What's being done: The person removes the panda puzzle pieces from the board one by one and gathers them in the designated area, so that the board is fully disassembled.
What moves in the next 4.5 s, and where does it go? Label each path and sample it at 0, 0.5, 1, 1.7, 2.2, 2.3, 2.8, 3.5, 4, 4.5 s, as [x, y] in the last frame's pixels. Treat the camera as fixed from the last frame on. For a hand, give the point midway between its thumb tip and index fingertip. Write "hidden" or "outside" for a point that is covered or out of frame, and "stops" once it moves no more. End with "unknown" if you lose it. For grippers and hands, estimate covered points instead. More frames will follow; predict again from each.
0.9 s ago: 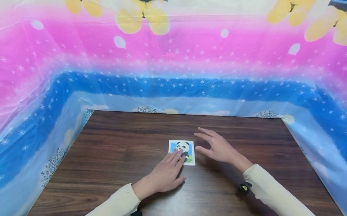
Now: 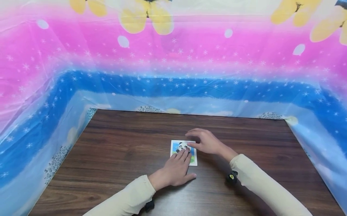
blue sky corner puzzle piece: [176, 146] [176, 146] [176, 146] [175, 145] [175, 146] [175, 145] [175, 144] [183, 139] [202, 138] [210, 141]
right hand: [183, 138] [176, 140] [172, 142] [172, 143] [173, 142] [173, 142] [173, 141] [181, 135] [199, 134] [206, 137]

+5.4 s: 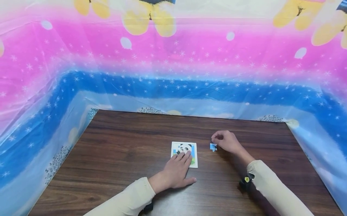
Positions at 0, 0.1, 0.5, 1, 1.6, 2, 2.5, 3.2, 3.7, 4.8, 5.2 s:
panda forehead puzzle piece: [184, 146] [184, 146] [184, 146] [184, 146] [183, 146] [183, 145] [185, 144] [207, 141] [220, 145] [223, 147] [223, 147]
right hand: [207, 138] [205, 136] [193, 135] [180, 140] [175, 144] [175, 144] [178, 140] [201, 137] [215, 140] [209, 136] [193, 139]

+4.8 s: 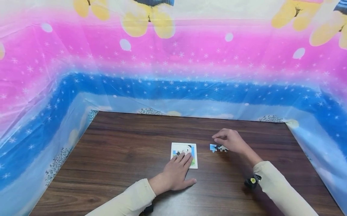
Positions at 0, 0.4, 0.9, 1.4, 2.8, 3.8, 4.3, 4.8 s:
panda ear and sky corner puzzle piece: [191, 148] [191, 148] [191, 148] [191, 148] [224, 144] [234, 149] stops
right hand: [209, 137] [193, 140] [185, 144] [183, 147] [217, 138] [227, 143] [212, 140] [190, 142]

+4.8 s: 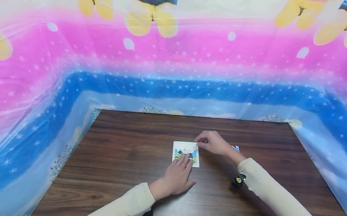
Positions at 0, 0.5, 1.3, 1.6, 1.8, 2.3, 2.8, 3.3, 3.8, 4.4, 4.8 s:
sky and bamboo edge puzzle piece: [177, 153] [177, 153] [178, 153] [178, 152] [178, 151] [194, 146] [213, 151] [217, 156] stops
right hand: [192, 141] [178, 144] [173, 148] [173, 147] [174, 146] [189, 141] [207, 146] [211, 151] [210, 151] [196, 145] [186, 145]

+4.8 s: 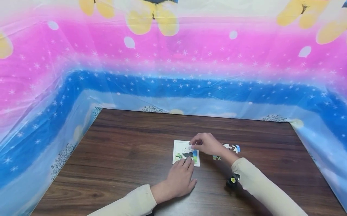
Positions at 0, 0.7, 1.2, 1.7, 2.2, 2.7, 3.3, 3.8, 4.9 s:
black and white panda chest puzzle piece: [186, 152] [186, 152] [187, 151] [194, 147] [218, 149] [227, 156] stops
right hand: [187, 144] [181, 145] [182, 147] [190, 140] [213, 142] [223, 148] [221, 149] [204, 143] [187, 148]

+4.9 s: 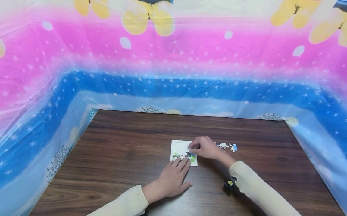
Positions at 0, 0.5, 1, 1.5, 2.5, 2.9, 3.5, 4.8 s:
panda shoulder and sky edge puzzle piece: [192, 152] [192, 151] [205, 148] [225, 151] [236, 158] stops
right hand: [184, 147] [185, 148] [198, 143] [218, 145] [228, 152] [217, 145] [191, 144] [170, 154]

